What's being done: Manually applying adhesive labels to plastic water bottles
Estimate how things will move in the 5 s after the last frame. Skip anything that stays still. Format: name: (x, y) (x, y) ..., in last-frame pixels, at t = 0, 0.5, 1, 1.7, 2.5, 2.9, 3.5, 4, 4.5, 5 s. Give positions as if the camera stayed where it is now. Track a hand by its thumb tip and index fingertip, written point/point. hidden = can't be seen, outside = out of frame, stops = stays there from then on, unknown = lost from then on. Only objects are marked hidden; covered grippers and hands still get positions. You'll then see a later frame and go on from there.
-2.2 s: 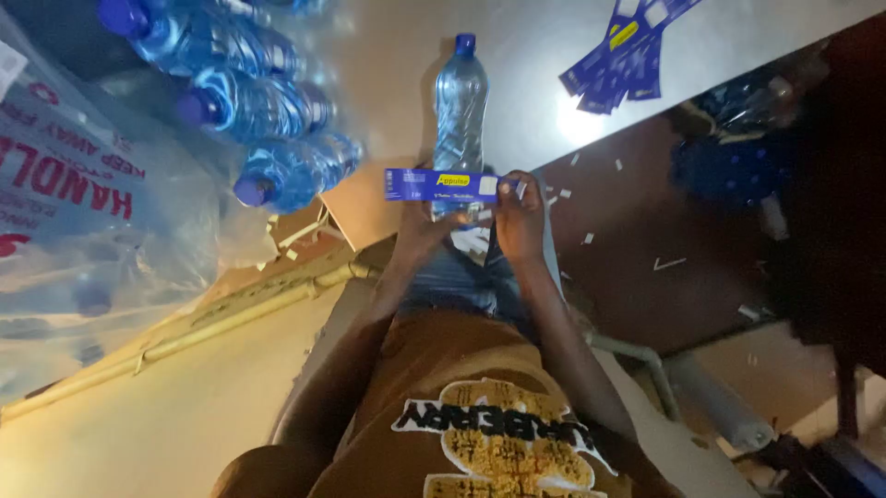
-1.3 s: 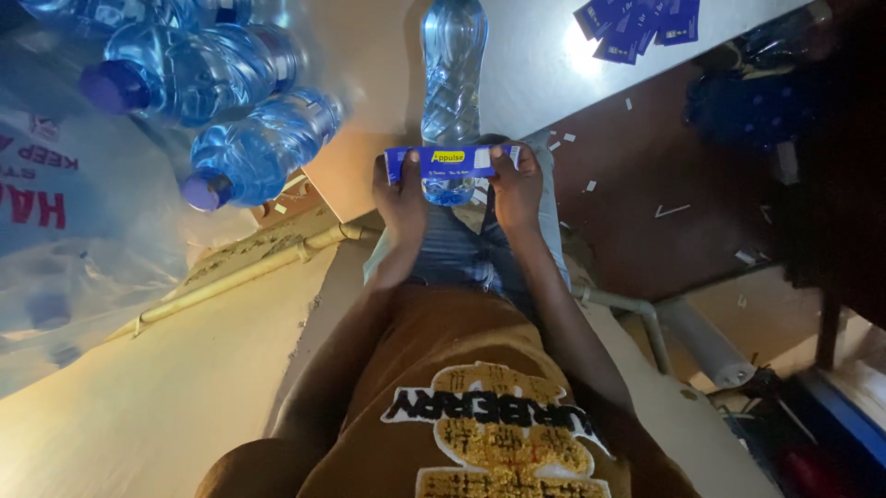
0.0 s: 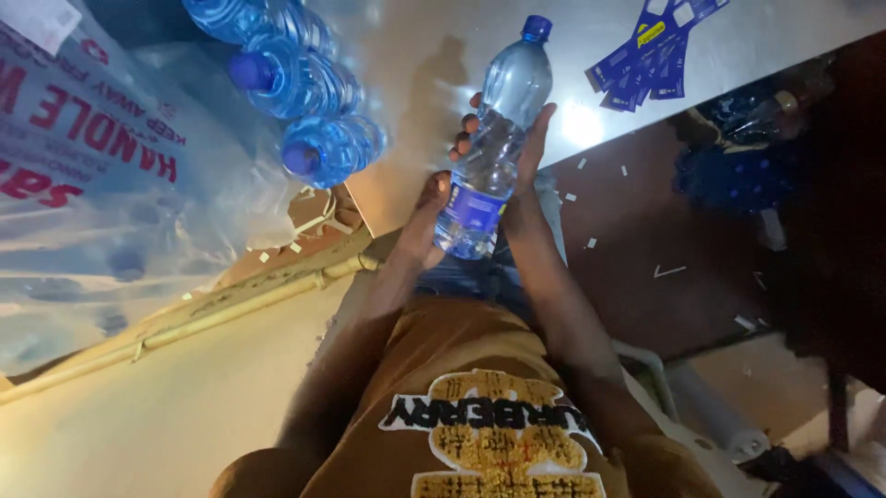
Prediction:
clear blue plastic bottle: (496, 138) (471, 85) outside (342, 5) stops
purple adhesive label: (473, 210) (454, 158) (419, 108) (367, 35) stops
purple adhesive label: (651, 33) (651, 33) (651, 33) (665, 33) (617, 227) (659, 258) (620, 271) (572, 259) (677, 316) (587, 266)
white label backing paper: hidden hidden hidden hidden hidden hidden (544, 225) (679, 251) hidden hidden
left hand: (444, 182)/(458, 178) (426, 164)/(428, 153) (449, 204)/(454, 198) (464, 206)/(463, 203) (562, 175)/(554, 132) (549, 172)/(544, 145) (545, 172)/(532, 185) (526, 230)/(519, 220) (601, 242)/(600, 243) (427, 110)/(436, 111)
right hand: (551, 106)/(473, 99) (446, 117)/(482, 73) (302, 26)/outside (595, 83)/(624, 69) (607, 181)/(604, 160) (593, 186)/(578, 185) (575, 210)/(577, 207) (726, 254)/(724, 247) (614, 248)/(605, 231) (615, 271)/(614, 265)

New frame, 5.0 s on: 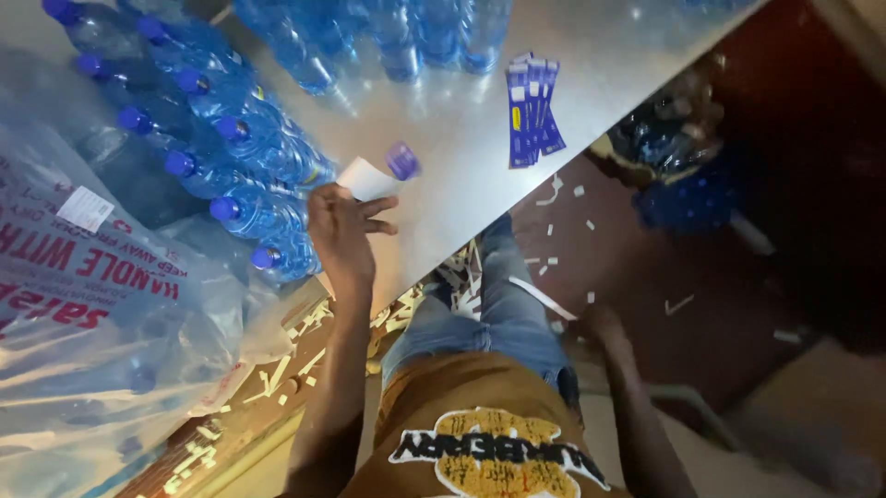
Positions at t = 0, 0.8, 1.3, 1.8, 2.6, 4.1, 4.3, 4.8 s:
clear blue plastic bottle: (395, 39) (404, 47) (420, 171) (417, 199) (419, 213) (431, 217) (429, 217) (316, 177)
purple adhesive label: (540, 297) (539, 277) (468, 233) (432, 253) (434, 262) (439, 285) (432, 286) (354, 195)
left hand: (345, 195)/(353, 194) (428, 58)/(376, 24) (431, 169)/(411, 166) (437, 265)/(411, 244) (407, 258)/(406, 266) (399, 258)/(435, 247) (397, 261)/(417, 256) (407, 267)/(414, 268)
right hand: (581, 303)/(580, 299) (598, 262)/(588, 253) (503, 227)/(507, 231) (476, 244)/(475, 247) (469, 246)/(468, 249) (459, 201)/(403, 207) (425, 232)/(415, 208) (315, 199)/(318, 154)

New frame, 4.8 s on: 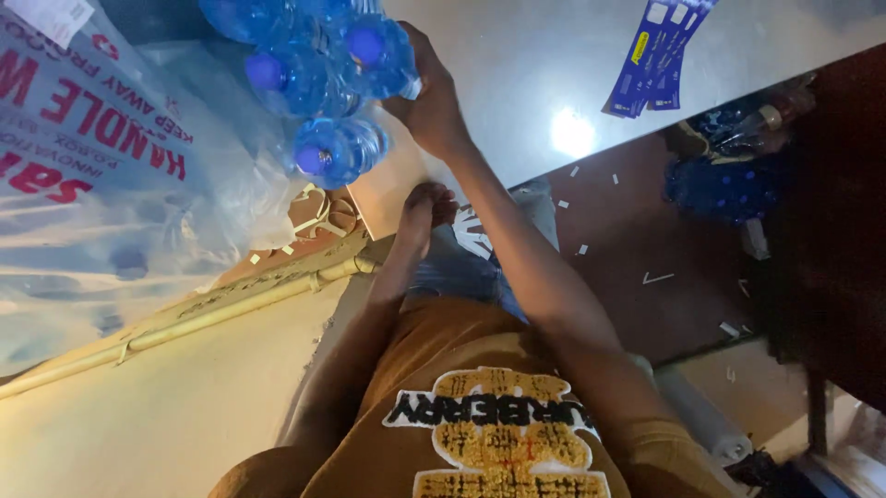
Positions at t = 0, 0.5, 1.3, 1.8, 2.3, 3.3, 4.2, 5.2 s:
clear blue plastic bottle: hidden hidden hidden hidden hidden outside outside (528, 58)
purple adhesive label: (638, 50) (638, 50) (688, 71) (710, 128) (665, 201) (554, 135) (623, 214) (630, 208)
left hand: (439, 187)/(445, 190) (449, 195)/(449, 197) (501, 185)/(505, 189) (564, 157)/(566, 162) (618, 172)/(614, 172) (494, 77)/(498, 78) (523, 167)/(520, 168) (541, 53)/(494, 39)
right hand: (367, 86)/(387, 22) (591, 115)/(621, 88) (641, 128)/(647, 114) (672, 160)/(664, 180) (656, 220)/(651, 196) (534, 231)/(532, 233) (809, 256)/(816, 254) (654, 232)/(657, 224)

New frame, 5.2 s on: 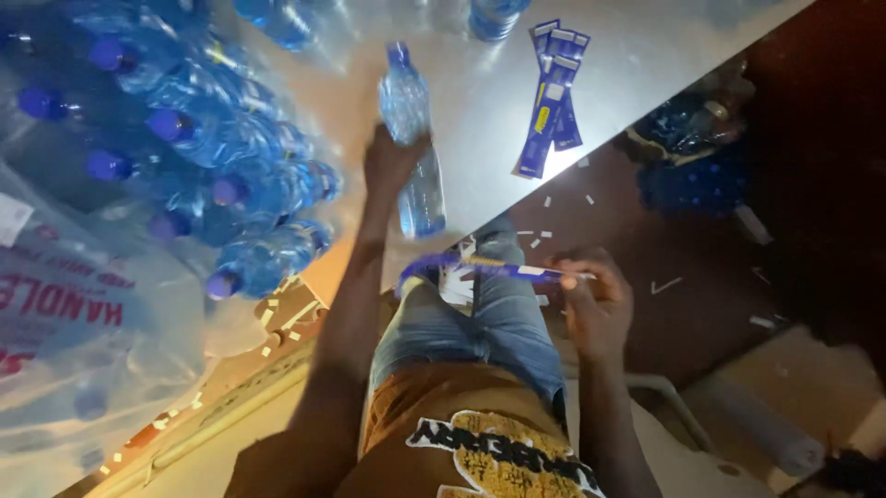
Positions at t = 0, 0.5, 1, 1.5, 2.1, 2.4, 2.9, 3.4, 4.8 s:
clear blue plastic bottle: (411, 142) (414, 188) (418, 188) (405, 193) (402, 208) (414, 206) (429, 217) (321, 240) (322, 236)
purple adhesive label: (491, 267) (420, 244) (420, 244) (402, 242) (392, 256) (411, 265) (417, 288) hidden (364, 225)
purple adhesive label: (545, 118) (545, 118) (545, 118) (545, 118) (545, 118) (545, 118) (545, 118) (545, 118) (514, 180)
left hand: (433, 130)/(396, 125) (437, 262)/(398, 223) (404, 239)/(399, 247) (387, 230)/(388, 233) (378, 242)/(378, 248) (393, 244)/(391, 240) (392, 260)/(409, 248) (370, 254)/(375, 250) (503, 165)/(499, 146)
right hand: (556, 270)/(562, 261) (468, 234)/(471, 242) (463, 232)/(464, 235) (440, 229)/(437, 230) (399, 213)/(418, 189) (427, 179)/(408, 184) (465, 215)/(408, 195) (309, 253)/(323, 201) (545, 220)/(542, 221)

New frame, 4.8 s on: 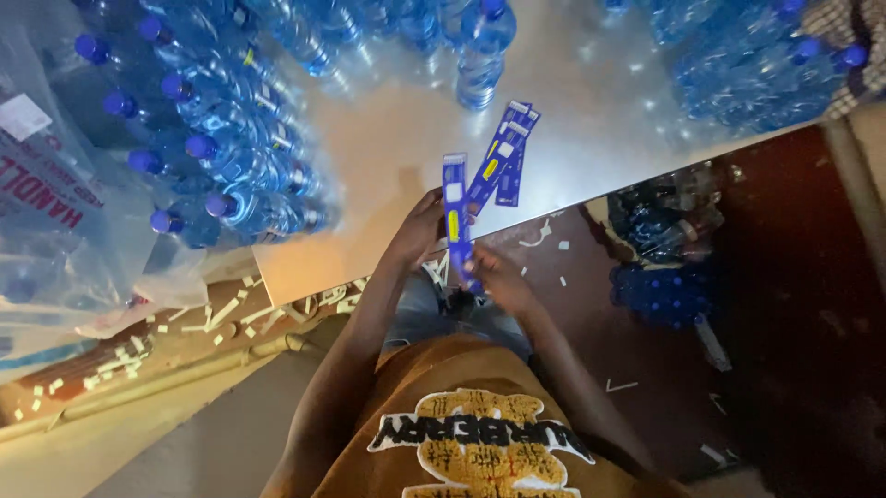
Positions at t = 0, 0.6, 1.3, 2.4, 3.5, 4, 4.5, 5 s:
clear blue plastic bottle: (483, 55) (483, 55) (483, 55) (483, 55) (479, 59) (424, 122) (437, 126) (437, 126)
purple adhesive label: (457, 221) (420, 255) (354, 255) (361, 284) (542, 112) (405, 132) (422, 183) (432, 178)
left hand: (445, 203)/(448, 188) (447, 252)/(436, 228) (382, 240)/(379, 232) (366, 252)/(352, 250) (492, 97)/(472, 67) (434, 178)/(417, 161) (410, 188)/(404, 191) (416, 176)/(410, 185)
right hand: (467, 258)/(465, 258) (436, 245)/(432, 250) (393, 239)/(387, 223) (376, 254)/(370, 255) (567, 185)/(600, 156) (455, 159)/(458, 143) (463, 201)/(464, 177) (477, 186)/(473, 192)

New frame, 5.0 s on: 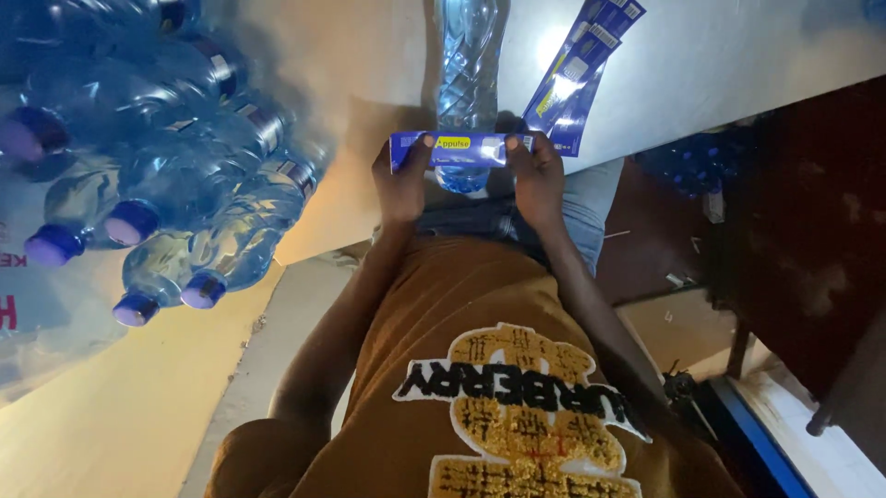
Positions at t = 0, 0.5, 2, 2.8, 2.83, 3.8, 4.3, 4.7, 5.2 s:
clear blue plastic bottle: (468, 76) (468, 76) (469, 137) (341, 269) (340, 277) (246, 291) stops
purple adhesive label: (457, 148) (457, 147) (463, 208) hidden hidden (285, 246) stops
purple adhesive label: (572, 72) (572, 72) (572, 72) (572, 72) (572, 72) (566, 67) (565, 48) (558, 45) (589, 123)
left hand: (431, 137)/(424, 148) (433, 132)/(427, 145) (428, 183)/(436, 165) (381, 271)/(327, 247) (376, 267)/(326, 247) (382, 263)/(360, 239) (457, 249)/(438, 211) (492, 239)/(487, 193) (637, 134)/(661, 88)
right hand: (515, 138)/(508, 147) (514, 133)/(510, 147) (522, 98)/(435, 98) (356, 303)/(328, 251) (353, 307)/(319, 259) (529, 145)/(527, 145) outside outside (691, 138)/(681, 132)

